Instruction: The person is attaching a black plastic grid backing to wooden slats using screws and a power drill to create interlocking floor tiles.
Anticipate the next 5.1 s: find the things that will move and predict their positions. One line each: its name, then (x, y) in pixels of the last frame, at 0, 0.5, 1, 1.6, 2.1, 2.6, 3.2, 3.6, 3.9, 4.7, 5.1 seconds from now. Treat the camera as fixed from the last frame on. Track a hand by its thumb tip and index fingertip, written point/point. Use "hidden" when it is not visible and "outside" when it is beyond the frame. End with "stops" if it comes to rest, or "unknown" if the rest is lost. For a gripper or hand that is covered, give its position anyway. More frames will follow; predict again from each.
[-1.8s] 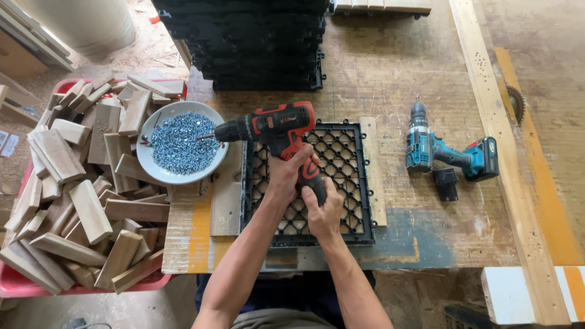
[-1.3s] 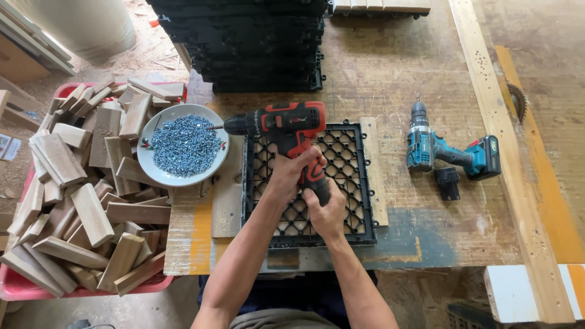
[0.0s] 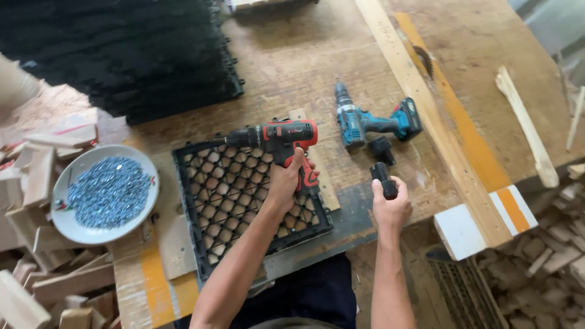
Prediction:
red and black cordless drill: (283, 140) (345, 138) (323, 130) (271, 129) (227, 144) (217, 150) (211, 152) (208, 154) (206, 148) (230, 159) (280, 180)
black drill battery with blue label: (384, 180) (417, 168) stops
black drill battery: (381, 151) (381, 151) (379, 175) (312, 194) (282, 205) (273, 211) (266, 206) (274, 200) (271, 201) (276, 216) (261, 251)
left hand: (302, 143)/(311, 155) (364, 143)/(364, 152) (339, 133)/(343, 139) (287, 134)/(296, 138) (254, 145)/(267, 156) (239, 148)/(253, 159) (230, 150)/(249, 156) (229, 158)/(241, 150) (229, 157)/(235, 151) (264, 172)/(262, 164) (262, 205)/(209, 131)
right hand: (375, 181)/(390, 178) (405, 173)/(427, 161) (371, 175)/(388, 169) (315, 192)/(321, 184) (291, 200)/(295, 200) (263, 212)/(274, 212) (261, 207)/(267, 209) (263, 201)/(279, 189) (267, 200)/(280, 192) (305, 195)/(291, 184) (264, 220)/(257, 204)

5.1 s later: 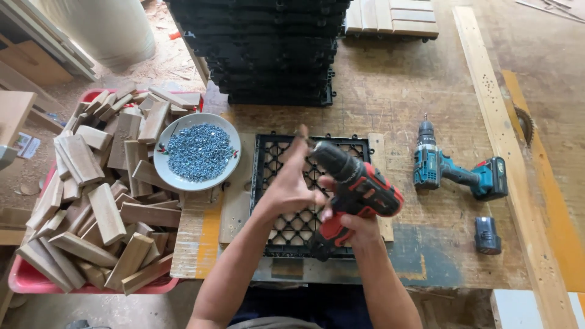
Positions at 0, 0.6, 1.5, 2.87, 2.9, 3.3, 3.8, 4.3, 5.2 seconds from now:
red and black cordless drill: (359, 189) (369, 186) (409, 238) (373, 244) (374, 244) (379, 216) (363, 189) (358, 216) (363, 227)
black drill battery: (320, 247) (319, 234) (497, 293) (466, 226) (465, 222) (421, 236) (373, 250) (372, 268) (383, 274)
small silver screw: hidden hidden hidden hidden hidden hidden hidden (281, 186) (291, 193)
left hand: (338, 206)/(309, 126) (321, 185)/(315, 145) (339, 264)/(347, 226) (333, 264)/(344, 230) (333, 264)/(344, 229) (267, 178)/(271, 164) (204, 160)/(204, 155) (272, 182)/(268, 180) (285, 187)/(284, 192)
right hand: (332, 220)/(329, 203) (339, 203)/(347, 182) (424, 262)/(411, 253) (405, 251)/(383, 245) (406, 250)/(381, 244) (395, 236)/(383, 224) (347, 208)/(347, 191) (342, 236)/(346, 226) (356, 245)/(354, 238)

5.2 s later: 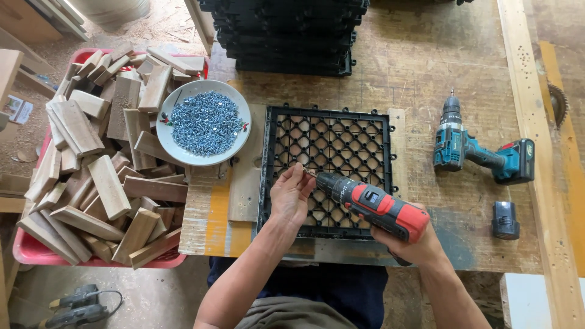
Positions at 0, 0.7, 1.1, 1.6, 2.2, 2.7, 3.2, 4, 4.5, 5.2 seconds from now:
red and black cordless drill: (382, 210) (413, 173) (393, 172) (374, 170) (422, 165) (393, 200) (378, 230) (404, 236) (400, 222) (378, 217)
black drill battery: (402, 260) (491, 226) (478, 213) (464, 222) (448, 232) (394, 263) hidden hidden hidden hidden
small silver screw: (304, 171) (342, 182) (337, 185) hidden hidden hidden hidden hidden hidden hidden
small silver screw: hidden hidden hidden hidden hidden (245, 132) (300, 176) (325, 198) (342, 226) hidden
left hand: (298, 164)/(296, 170) (348, 221)/(333, 165) (348, 223)/(334, 168) (347, 221)/(335, 169) (215, 130)/(212, 128) (250, 140)/(245, 139) (296, 172)/(299, 169) (325, 194)/(324, 198) (344, 205)/(354, 178) (344, 209)/(355, 178)
right hand: (373, 228)/(373, 221) (424, 199)/(429, 189) (412, 195)/(411, 184) (395, 189)/(390, 182) (410, 193)/(418, 179) (374, 223)/(379, 209) (360, 246)/(361, 236) (396, 258)/(388, 219) (421, 246)/(413, 238) (404, 236)/(384, 225)

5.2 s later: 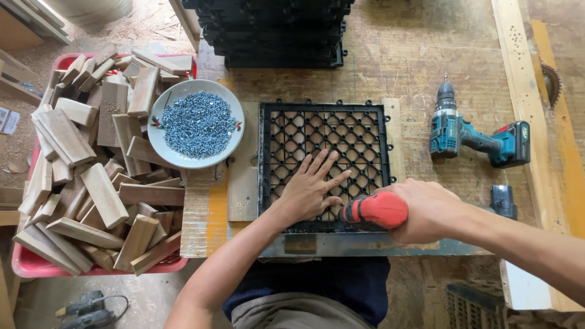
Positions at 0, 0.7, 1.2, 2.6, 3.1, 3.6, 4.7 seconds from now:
red and black cordless drill: (378, 210) (388, 178) (394, 183) (341, 209) (381, 158) (353, 147) (348, 142)
black drill battery: hidden hidden (404, 250) hidden (453, 208) (442, 180) hidden
small silver screw: hidden hidden hidden (265, 171) (306, 168) hidden hidden
left hand: (344, 203)/(352, 171) (210, 131)/(205, 130) (196, 123)/(195, 124) (264, 169)/(266, 157) (242, 153)/(236, 134) (187, 128)/(194, 121) (195, 130)/(197, 127)
right hand: (405, 228)/(384, 218) (387, 204)/(378, 162) (377, 208)/(382, 197) (333, 228)/(333, 204) (391, 196)/(388, 173) (369, 176)/(367, 160) (365, 164)/(355, 153)

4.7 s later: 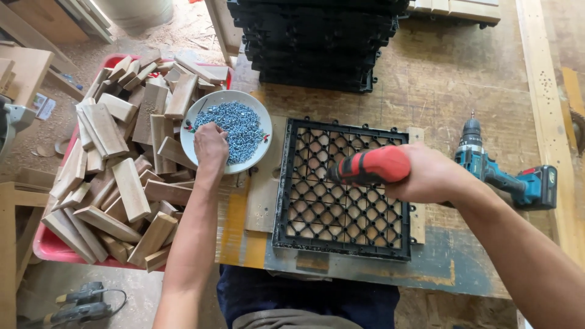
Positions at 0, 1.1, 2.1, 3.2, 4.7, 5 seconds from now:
red and black cordless drill: (375, 167) (339, 171) (340, 169) (336, 163) (383, 178) (360, 194)
black drill battery: hidden (369, 232) (369, 226) (412, 196) (405, 244) hidden
left hand: (224, 137)/(225, 135) (259, 131)/(265, 128) (268, 135)/(269, 137) (297, 220)/(295, 165) (230, 136)/(225, 138) (245, 130)/(246, 131)
right hand: (391, 191)/(381, 178) (330, 201)/(340, 191) (332, 196)/(342, 190) (347, 189)/(347, 178) (374, 206)/(377, 191) (340, 217)/(348, 216)

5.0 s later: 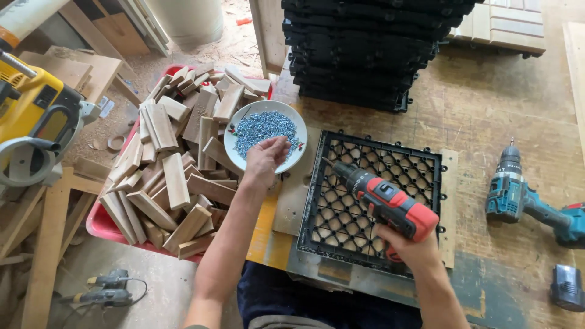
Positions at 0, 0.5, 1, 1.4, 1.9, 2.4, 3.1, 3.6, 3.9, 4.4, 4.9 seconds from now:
red and black cordless drill: (391, 205) (376, 215) (397, 226) (443, 240) (420, 229) (401, 223) (410, 200) (376, 210) (373, 210) (383, 213) (397, 217)
black drill battery: hidden hidden hidden (514, 310) (511, 267) (508, 226) (439, 266) (378, 268) (377, 270) (400, 273) hidden
small silver screw: (288, 143) (311, 168) (327, 179) (360, 215) hidden hidden hidden hidden hidden hidden hidden
small silver screw: hidden hidden hidden hidden hidden hidden hidden (302, 162) (300, 165) (311, 175) (327, 209)
left hand: (285, 137)/(286, 138) (307, 158)/(308, 157) (324, 173)/(324, 173) (349, 198)/(348, 172) (350, 200)/(352, 170) (351, 201)/(352, 173) (257, 140)/(256, 145) (293, 158)/(293, 156) (295, 161)/(297, 161) (308, 170)/(311, 174) (322, 194)/(336, 172)
right hand: (369, 225)/(378, 225) (364, 238)/(369, 235) (383, 241)/(390, 233) (440, 266)/(450, 263) (434, 252)/(422, 239) (423, 241)/(410, 229) (402, 230)/(410, 220) (352, 224)/(362, 228) (352, 227)/(360, 221) (369, 232)/(376, 229) (408, 243)/(397, 232)

